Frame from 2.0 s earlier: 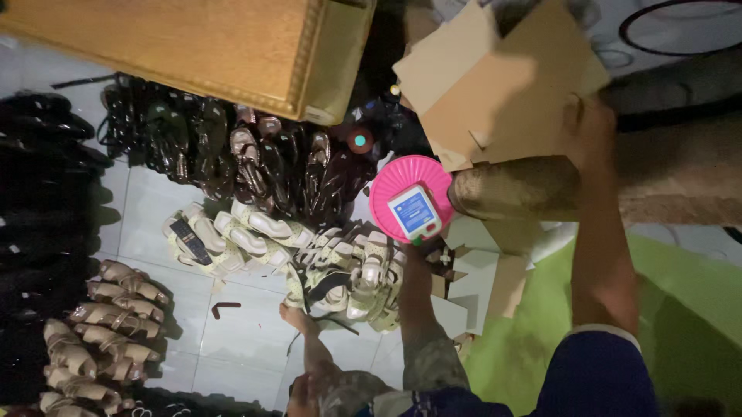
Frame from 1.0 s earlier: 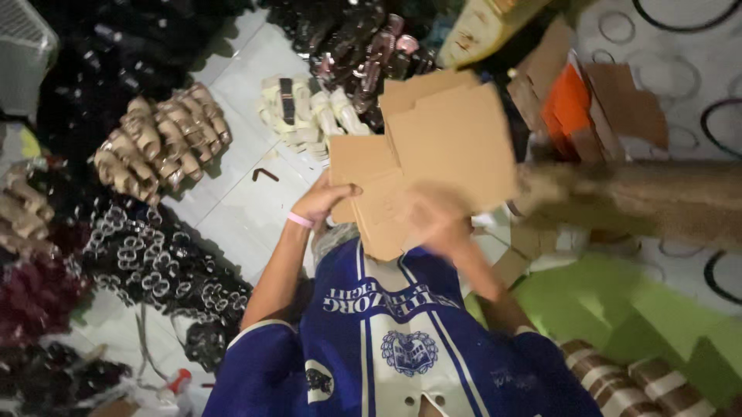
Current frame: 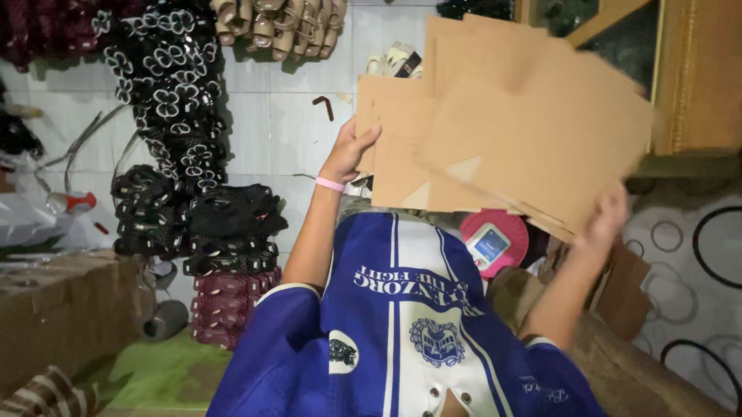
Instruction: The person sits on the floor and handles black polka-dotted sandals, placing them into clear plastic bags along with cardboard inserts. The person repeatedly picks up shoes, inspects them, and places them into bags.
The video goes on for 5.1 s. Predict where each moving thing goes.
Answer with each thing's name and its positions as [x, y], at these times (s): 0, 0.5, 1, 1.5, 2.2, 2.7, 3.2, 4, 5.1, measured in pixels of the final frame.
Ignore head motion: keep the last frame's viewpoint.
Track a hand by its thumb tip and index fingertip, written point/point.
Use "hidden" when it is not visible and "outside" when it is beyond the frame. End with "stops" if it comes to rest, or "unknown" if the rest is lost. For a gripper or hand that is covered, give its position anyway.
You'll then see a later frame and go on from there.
stack of flat brown cardboard blanks: [504, 133] [472, 118] [315, 87] [155, 21] outside [201, 223] [333, 260] [356, 108] hidden
left hand: [379, 128]/[385, 109] [368, 120]/[377, 106] [249, 113]/[238, 82] [104, 91]/[95, 95] outside/[3, 139] [283, 205]/[303, 203] [327, 90]/[322, 88] [343, 115]/[350, 115] unknown
right hand: [604, 190]/[614, 172] [576, 161]/[562, 151] [379, 94]/[390, 69] [206, 1]/outside outside [160, 207]/[156, 224] [300, 269]/[301, 285] [386, 163]/[396, 155] [569, 198]/[577, 197]

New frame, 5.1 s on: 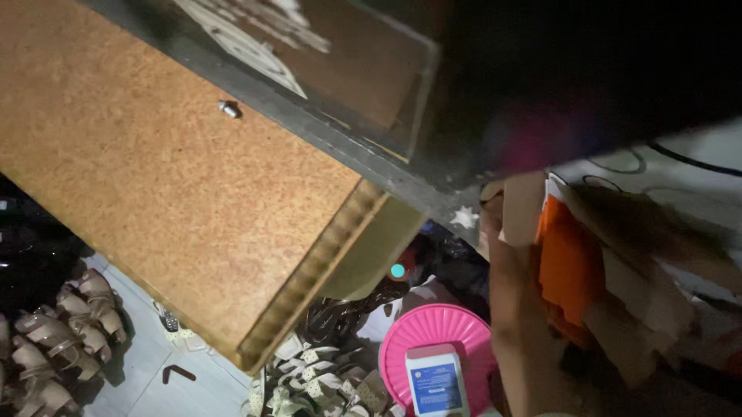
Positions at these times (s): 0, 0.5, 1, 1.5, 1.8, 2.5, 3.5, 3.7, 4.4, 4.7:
second bunch of brown cardboard blanks: [516, 208] [509, 229] [530, 282] outside hidden hidden hidden hidden hidden outside
right hand: [487, 206]/[496, 191] [510, 212]/[516, 194] [569, 226]/[564, 218] outside/[650, 400] outside unknown

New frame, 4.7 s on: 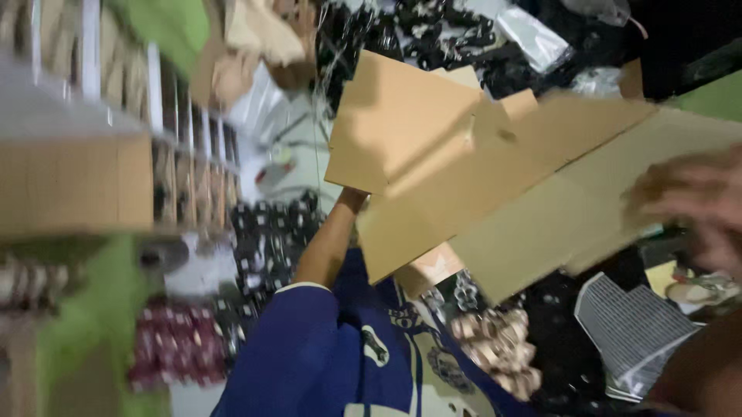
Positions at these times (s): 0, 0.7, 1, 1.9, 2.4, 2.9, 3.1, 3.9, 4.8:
stack of flat brown cardboard blanks: [412, 133] [437, 39] [453, 12] [470, 8] outside outside outside outside outside
second bunch of brown cardboard blanks: [545, 191] [427, 27] [451, 0] [501, 38] outside outside outside hidden hidden
left hand: [380, 156]/[390, 152] [400, 43]/[410, 46] [416, 12]/[425, 15] outside outside outside outside outside outside
right hand: [641, 225]/[630, 210] outside outside [540, 56]/[543, 51] outside outside outside outside outside

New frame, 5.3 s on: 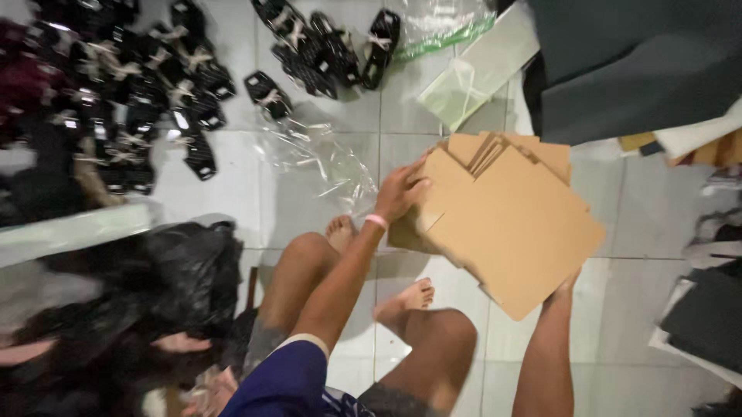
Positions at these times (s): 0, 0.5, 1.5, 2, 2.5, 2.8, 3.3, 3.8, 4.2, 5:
stack of flat brown cardboard blanks: [504, 214] [392, 237] stops
single die-cut cardboard insert: hidden [480, 257] [380, 246] [348, 235] [326, 219] [346, 208] [373, 163] [394, 211] [376, 230] [430, 237]
left hand: [428, 184]/[422, 160] [429, 218]/[427, 203] [336, 247]/[313, 197] [293, 245]/[258, 198] [293, 221]/[286, 165] [306, 188]/[312, 166] [340, 151]/[340, 143] [372, 165]/[378, 166] [356, 204]/[369, 208] [344, 208]/[339, 192]
right hand: [569, 231]/[556, 218] [521, 266]/[520, 252] [425, 259]/[430, 258] [397, 234]/[402, 226] [365, 239]/[361, 231] [371, 245]/[358, 237] [397, 215]/[412, 193] [358, 261]/[382, 243] [342, 264]/[355, 250] [435, 282]/[447, 270]

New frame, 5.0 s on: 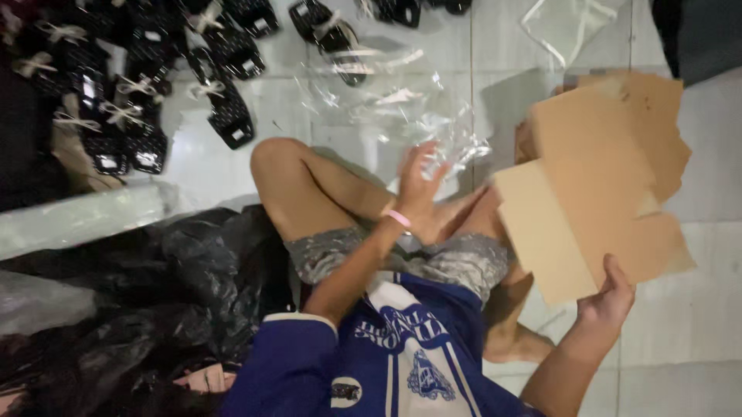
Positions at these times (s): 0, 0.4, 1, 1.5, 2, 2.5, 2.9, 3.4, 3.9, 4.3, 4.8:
single die-cut cardboard insert: [586, 197] [593, 184] [598, 174] stops
clear plastic bag: [394, 116] [401, 126] [403, 183] [376, 176] [408, 147] [427, 136] [458, 188] [442, 206] [485, 161] [483, 182] [468, 147]
left hand: [448, 170]/[439, 148] [367, 101]/[347, 77] [404, 215]/[377, 167] [372, 106]/[374, 105] [406, 170]/[404, 122] [420, 163]/[429, 150] [478, 327]/[472, 319] [342, 263]/[336, 242] [446, 131]/[446, 134] [378, 207]/[369, 208] [489, 243]/[480, 204]
right hand: [609, 261]/[616, 244] [627, 235]/[630, 225] [443, 144]/[441, 138] [427, 182]/[424, 162] [457, 140]/[452, 134] [477, 242]/[480, 222] [511, 81]/[490, 73] [505, 58]/[561, 46] [410, 67]/[444, 7] [522, 55]/[564, 38] [494, 15]/outside

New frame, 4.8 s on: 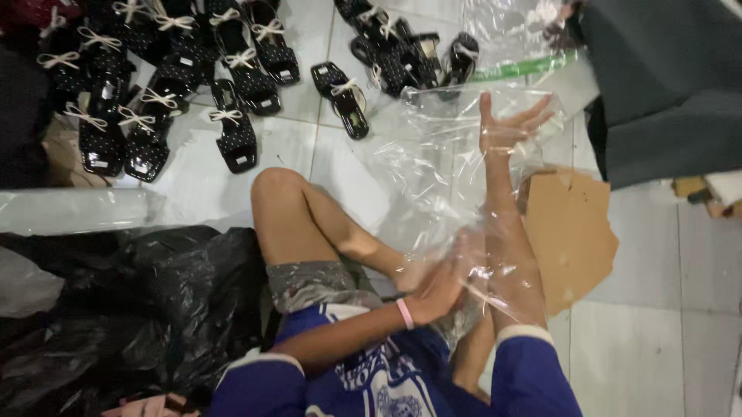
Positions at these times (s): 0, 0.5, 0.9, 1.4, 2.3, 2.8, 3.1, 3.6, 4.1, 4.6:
single die-cut cardboard insert: [559, 241] [559, 241] [559, 241] [559, 241] [477, 320] [479, 225] [451, 192] [451, 182] [469, 188] [514, 167]
clear plastic bag: [464, 191] [425, 178] [436, 220] [451, 217] [458, 195] [430, 173] [427, 155] [433, 160] [441, 138] [493, 144]
left hand: [467, 283]/[463, 246] [382, 150]/[364, 124] [434, 314]/[459, 306] [430, 204]/[438, 196] [461, 202]/[472, 197] [432, 264]/[448, 257] [380, 218]/[383, 207] [439, 265]/[443, 241] [491, 165]/[506, 151] [470, 220]/[458, 177]
right hand: [482, 102]/[549, 99] [448, 165]/[489, 135] [427, 242]/[432, 217] [552, 310]/[538, 305] [509, 383]/[516, 367] [476, 283]/[504, 273] [454, 255]/[471, 246] [443, 254]/[465, 247] [445, 250]/[469, 249] [468, 232]/[461, 221]

